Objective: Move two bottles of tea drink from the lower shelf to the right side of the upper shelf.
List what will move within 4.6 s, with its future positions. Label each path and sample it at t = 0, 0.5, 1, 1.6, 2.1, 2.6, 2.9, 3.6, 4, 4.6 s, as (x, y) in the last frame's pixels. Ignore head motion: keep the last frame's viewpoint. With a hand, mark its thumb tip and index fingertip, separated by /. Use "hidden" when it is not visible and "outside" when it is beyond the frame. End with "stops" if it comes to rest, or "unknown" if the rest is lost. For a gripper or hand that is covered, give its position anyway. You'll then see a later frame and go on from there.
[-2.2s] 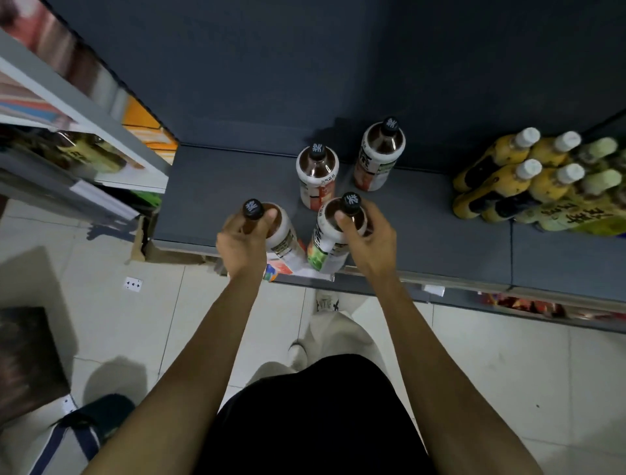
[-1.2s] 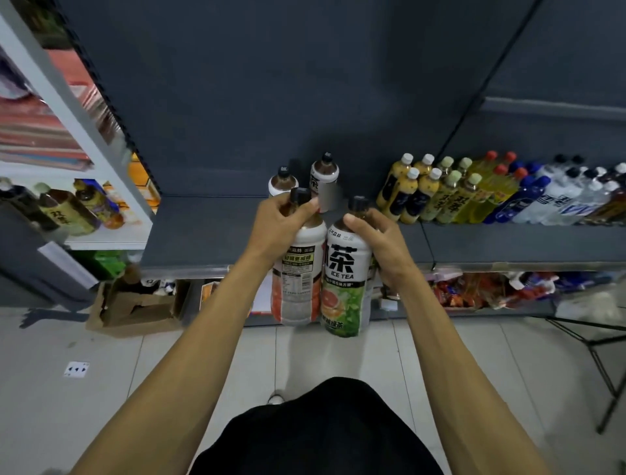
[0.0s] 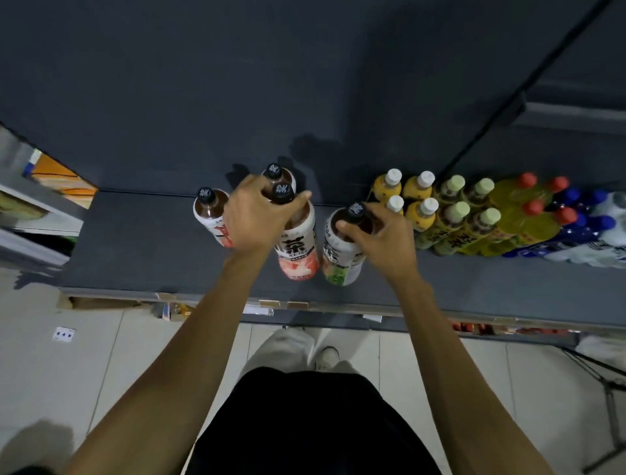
pink-label iced tea bottle: (295, 238) (315, 188) (323, 187) (319, 188) (315, 192) stops
green-label iced tea bottle: (344, 247) (352, 201) stops
red-label iced tea bottle: (214, 215) (214, 215) (214, 215) (214, 215) (214, 215) (214, 215) (214, 215) (218, 213) (217, 213) (215, 232)
peach-label iced tea bottle: (278, 181) (278, 181) (278, 181) (278, 181) (278, 181) (278, 181) (278, 181) (276, 191) (268, 200) (265, 243)
left hand: (309, 190)/(275, 199) (328, 163)/(299, 163) (335, 168)/(312, 164) (328, 177)/(312, 171) (306, 197)/(301, 182) (205, 265)/(212, 247) (191, 253)/(194, 234) (215, 210)/(199, 191) (215, 210)/(203, 193) (206, 210)/(199, 203)
right hand: (339, 222)/(348, 210) (346, 183)/(359, 169) (356, 179)/(365, 170) (353, 184)/(359, 170) (325, 183)/(326, 170) (273, 234)/(269, 222) (256, 218)/(253, 210) (263, 194)/(282, 165) (247, 201)/(261, 182) (256, 225)/(270, 215)

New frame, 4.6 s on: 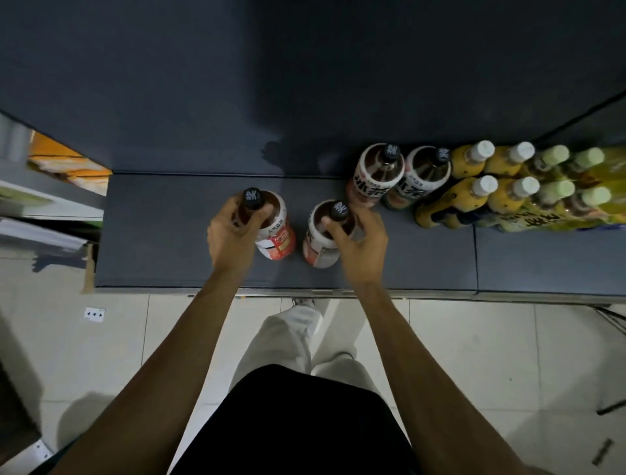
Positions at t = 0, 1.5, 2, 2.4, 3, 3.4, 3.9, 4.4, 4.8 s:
red-label iced tea bottle: (269, 225) (409, 289) (389, 244) (376, 220) (375, 218) (380, 217) stops
peach-label iced tea bottle: (326, 234) (484, 341) (448, 262) (422, 222) (418, 217) stops
left hand: (266, 206)/(253, 196) (471, 268)/(436, 260) (446, 194)/(400, 212) (414, 190)/(380, 195) (411, 202)/(378, 201) (407, 213)/(400, 201) (411, 198)/(384, 193) (407, 214)/(392, 203) (405, 214)/(395, 195)
right hand: (326, 222)/(340, 207) (566, 307)/(554, 316) (467, 229)/(473, 226) (431, 212)/(437, 192) (433, 218)/(434, 197) (433, 209)/(438, 195) (435, 211)/(439, 197) stops

